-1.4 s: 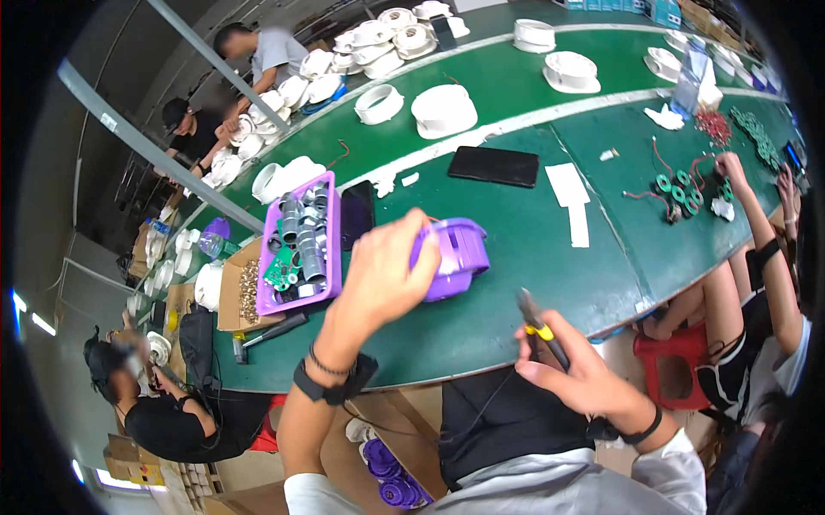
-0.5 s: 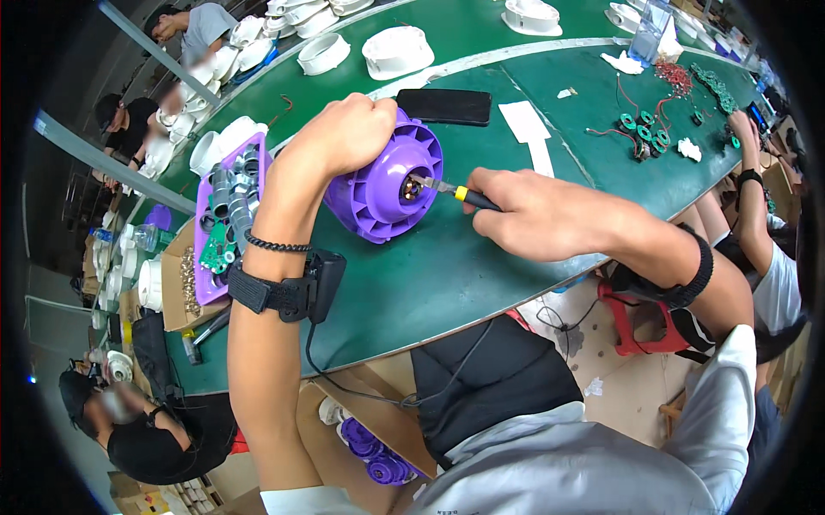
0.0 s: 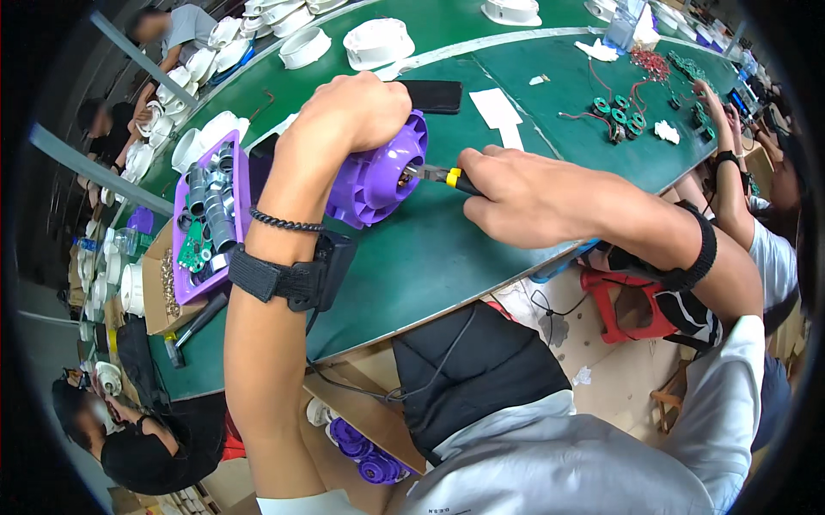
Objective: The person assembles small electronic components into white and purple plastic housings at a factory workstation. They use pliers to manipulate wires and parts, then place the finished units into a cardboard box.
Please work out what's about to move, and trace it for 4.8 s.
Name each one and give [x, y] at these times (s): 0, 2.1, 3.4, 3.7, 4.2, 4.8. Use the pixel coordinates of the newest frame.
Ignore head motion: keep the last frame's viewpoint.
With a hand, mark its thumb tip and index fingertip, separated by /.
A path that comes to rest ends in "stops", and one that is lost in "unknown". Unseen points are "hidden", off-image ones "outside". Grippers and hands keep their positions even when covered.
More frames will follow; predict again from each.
purple plastic housing: [379, 170] [368, 172] [363, 176] [348, 178] [359, 175] [361, 168]
black and yellow pliers: [454, 178] [409, 235] [433, 226] [452, 230] [451, 241] [418, 231]
small motor with red wire: [406, 176] [372, 205] [379, 206] [375, 205] [359, 208] [363, 203]
left hand: [393, 92]/[373, 112] [368, 110]/[352, 130] [340, 114]/[327, 104] [341, 179]/[305, 166] [377, 136]/[354, 111] [353, 127]/[336, 126]
right hand: [480, 202]/[488, 185] [411, 251]/[418, 253] [456, 262]/[450, 240] [471, 256]/[472, 243] [474, 272]/[462, 251] [433, 249]/[427, 261]

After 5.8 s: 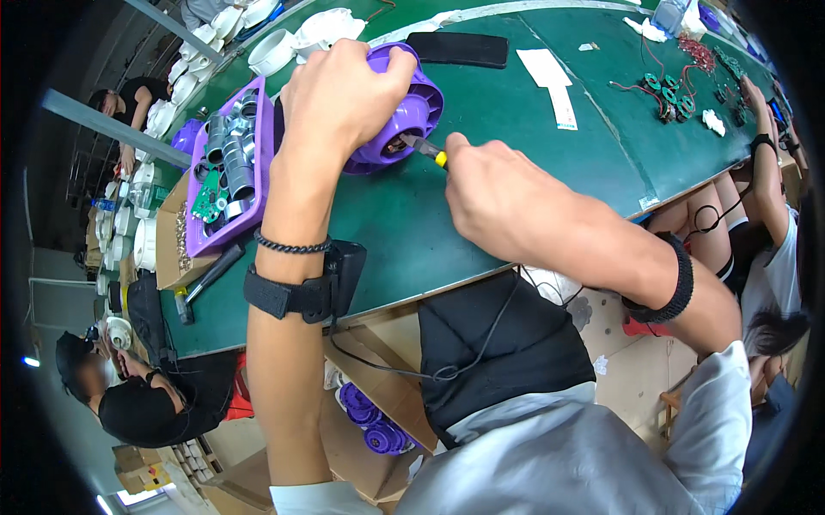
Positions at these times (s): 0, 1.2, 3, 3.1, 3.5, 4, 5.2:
purple plastic housing: [397, 111] [348, 113] [327, 118] [330, 118] [330, 121] [339, 118] [297, 39]
black and yellow pliers: [440, 157] [621, 222] [699, 127] [695, 123] [673, 105] [619, 153] hidden
small motor with red wire: [397, 144] [600, 161] [682, 87] [680, 86] [669, 88] [674, 70] hidden
left hand: [398, 56]/[360, 69] [342, 55]/[320, 76] [307, 51]/[297, 80] [308, 52]/[298, 80] [310, 58]/[303, 79] [318, 53]/[312, 93] [266, 37]/[269, 23]
right hand: [462, 186]/[468, 167] [605, 232]/[602, 251] [696, 139]/[707, 138] [692, 134]/[702, 133] [684, 120]/[688, 111] [624, 177]/[629, 137] [618, 215]/[626, 205]

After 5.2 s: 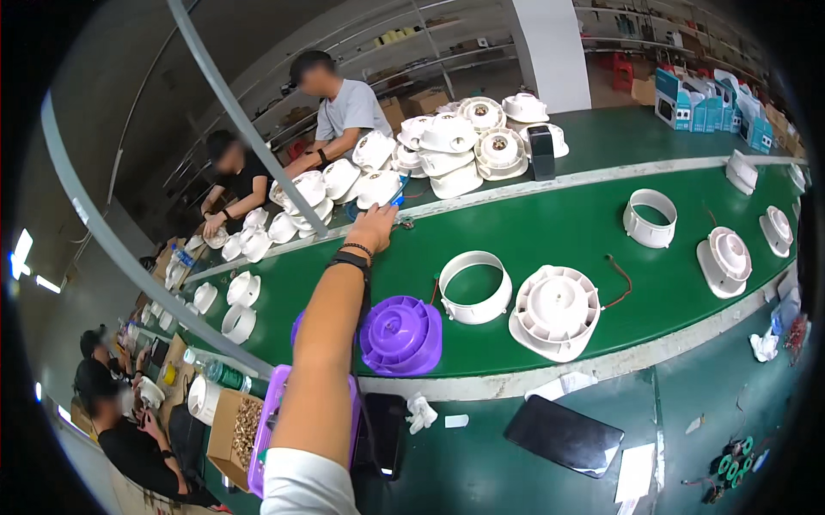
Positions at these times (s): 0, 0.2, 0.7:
small motor with red wire: [407, 224] [410, 220] [367, 285]
left hand: [385, 230]/[392, 210] [391, 240]/[387, 235] [366, 207]/[363, 220]

